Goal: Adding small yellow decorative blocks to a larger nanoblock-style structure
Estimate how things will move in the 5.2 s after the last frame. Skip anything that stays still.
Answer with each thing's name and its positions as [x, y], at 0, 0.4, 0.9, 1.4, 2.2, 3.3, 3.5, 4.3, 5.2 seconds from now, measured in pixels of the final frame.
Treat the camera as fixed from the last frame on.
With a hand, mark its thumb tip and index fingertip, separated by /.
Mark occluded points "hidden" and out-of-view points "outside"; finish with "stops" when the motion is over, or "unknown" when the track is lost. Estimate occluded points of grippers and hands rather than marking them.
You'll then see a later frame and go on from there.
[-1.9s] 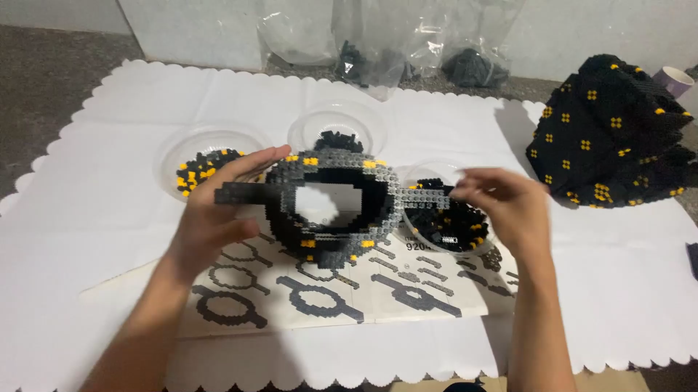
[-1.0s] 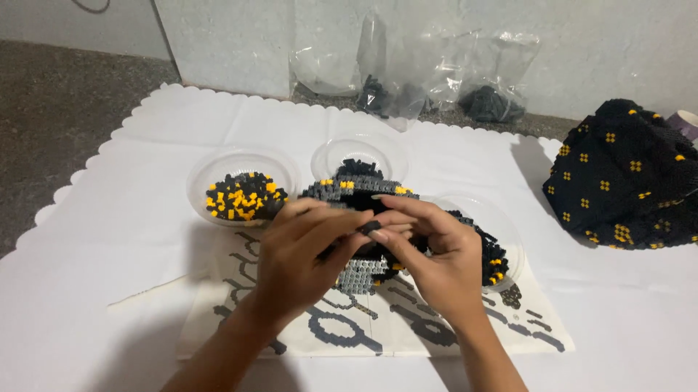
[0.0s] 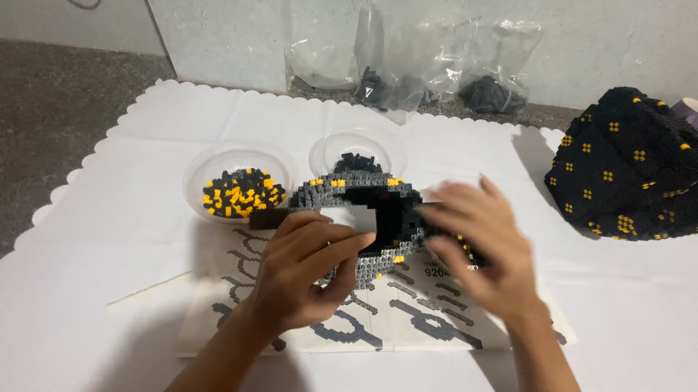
small black block: [317, 210] [287, 193] [250, 171] [250, 160] [252, 165] [256, 166] [256, 165] [258, 169] [371, 259]
left hand: [350, 245]/[370, 241] [365, 259]/[378, 246] [264, 177]/[249, 161] [255, 169]/[255, 151] [257, 176]/[258, 156] [260, 176]/[261, 157] [261, 176]/[262, 156] [265, 178]/[264, 159] [371, 265]/[361, 271]
right hand: [427, 242]/[425, 214] [388, 284]/[391, 236] [383, 274]/[385, 251] [375, 262]/[376, 250] [376, 263]/[376, 252] [376, 265]/[376, 252] [377, 264]/[377, 253] [372, 270]/[391, 224] [378, 275]/[401, 217]

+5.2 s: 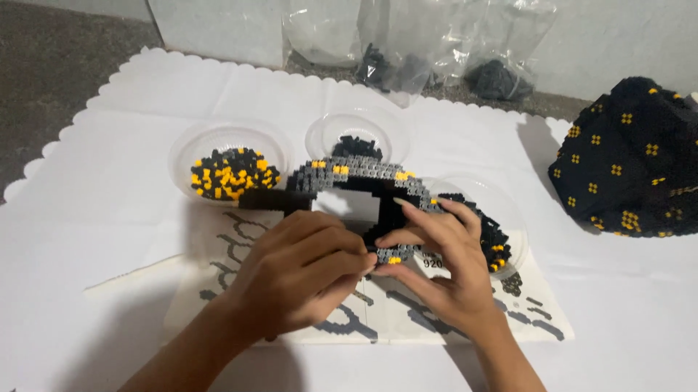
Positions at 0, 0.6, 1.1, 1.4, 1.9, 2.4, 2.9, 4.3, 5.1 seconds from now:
left hand: [371, 259]/[360, 266] [372, 255]/[360, 264] [375, 258]/[360, 271] [372, 259]/[363, 271] [375, 263]/[370, 267] [376, 268]/[365, 273] [375, 267]/[366, 271] [371, 270]/[374, 266] [379, 262]/[383, 257]
right hand: [377, 269]/[405, 208] [376, 269]/[408, 203] [378, 270]/[413, 200] [378, 269]/[410, 203] [381, 268]/[407, 207] [379, 272]/[425, 199] stops

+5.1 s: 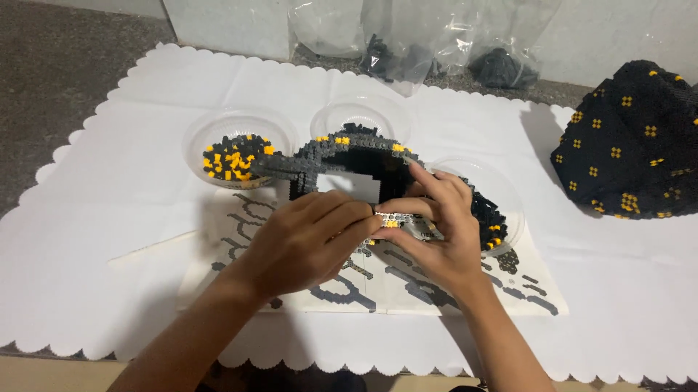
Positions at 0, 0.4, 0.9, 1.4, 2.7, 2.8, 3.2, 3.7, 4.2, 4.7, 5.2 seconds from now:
small white plastic mallet: [165, 242] [187, 235] [239, 206] [362, 232] [361, 220] [367, 212] [362, 214] [352, 178] [357, 189] [363, 189] [366, 192]
left hand: [372, 226]/[375, 222] [210, 225]/[209, 212] [184, 238]/[212, 214] [326, 249]/[351, 218] [303, 241]/[356, 209] [313, 229]/[357, 204] [318, 231]/[352, 203] [368, 214]/[365, 172] [364, 211]/[360, 207] [368, 212]/[375, 198] [363, 218]/[376, 205]
right hand: [378, 236]/[414, 170] [372, 239]/[405, 166] [366, 234]/[381, 172] [376, 228]/[389, 171] [368, 234]/[406, 161] [366, 236]/[411, 157] [369, 237]/[425, 152] [386, 230]/[388, 132] [381, 224]/[379, 132] [385, 222]/[378, 137] [380, 232]/[403, 117]

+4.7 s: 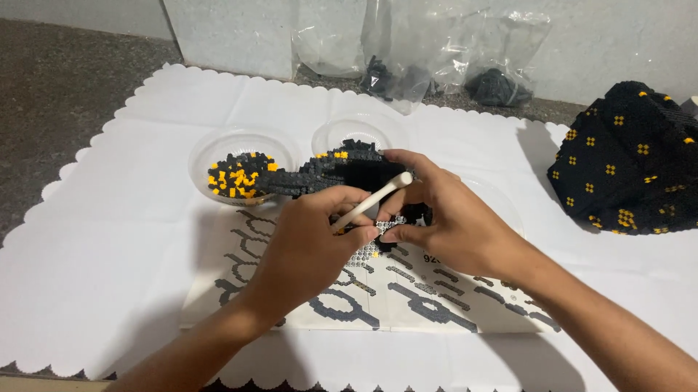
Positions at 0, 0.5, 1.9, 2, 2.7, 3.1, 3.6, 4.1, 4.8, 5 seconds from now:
small white plastic mallet: [365, 205] [368, 208] [367, 200] [366, 198] [369, 194] [368, 195] [344, 183] [339, 241] [257, 195] [209, 188]
left hand: [371, 228]/[378, 214] [367, 233]/[379, 221] [374, 229]/[378, 223] [378, 225]/[382, 209] [377, 216]/[373, 221] [380, 217]/[375, 219] [355, 196]/[358, 179] [319, 257]/[334, 226] [251, 209]/[258, 193] [206, 200]/[212, 179]
right hand: [387, 238]/[381, 155] [383, 247]/[405, 136] [389, 247]/[401, 152] [392, 242]/[403, 158] [387, 237]/[400, 151] [389, 234]/[398, 153] [390, 228]/[400, 156] [372, 242]/[392, 186] [367, 242]/[372, 230] [371, 237]/[375, 227]

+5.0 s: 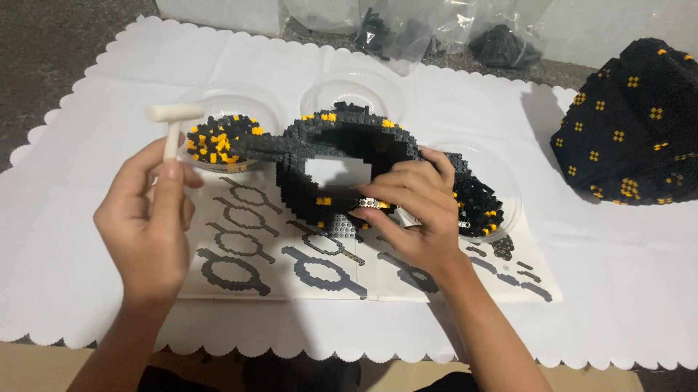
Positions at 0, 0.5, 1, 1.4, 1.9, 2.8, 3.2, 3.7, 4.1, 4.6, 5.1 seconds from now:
small white plastic mallet: [171, 150] [242, 183] [337, 206] [345, 215] [161, 160] [132, 235] stops
left hand: [173, 165]/[180, 142] [237, 218]/[244, 178] [318, 224]/[334, 188] [315, 230]/[343, 198] [159, 181]/[174, 156] [288, 167]/[291, 128] [279, 177]/[284, 137] stops
right hand: [356, 207]/[362, 196] [357, 209]/[372, 169] [359, 210]/[385, 157] [364, 206]/[385, 159] [360, 207]/[385, 156] [351, 210]/[372, 170] [474, 145]/[466, 120] [461, 143]/[411, 135] [439, 148]/[414, 138] [433, 142]/[411, 133] [436, 147]/[415, 139]

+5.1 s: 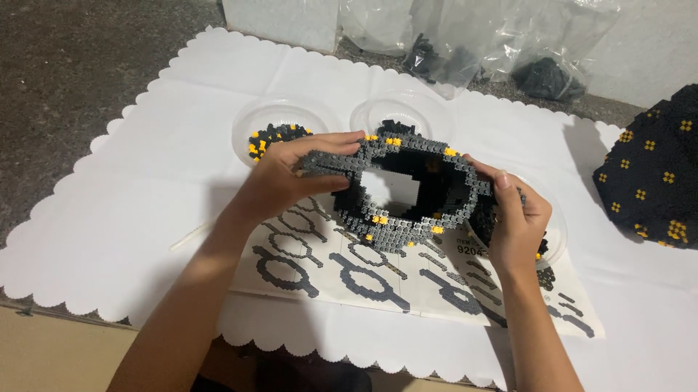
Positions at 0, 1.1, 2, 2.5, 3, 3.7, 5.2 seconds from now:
small black block: hidden hidden hidden [488, 104] [426, 198] [419, 212] [424, 223]
left hand: [349, 186]/[357, 151] [336, 196]/[334, 112] [341, 187]/[353, 158] [344, 188]/[356, 154] [345, 178]/[352, 151] [413, 214]/[422, 203] [419, 215]/[419, 224]
right hand: [499, 172]/[475, 163] [554, 168]/[486, 148] [408, 162]/[390, 150] [489, 107]/[492, 79] [428, 212]/[426, 192] [429, 213]/[452, 167] [418, 235]/[432, 189]

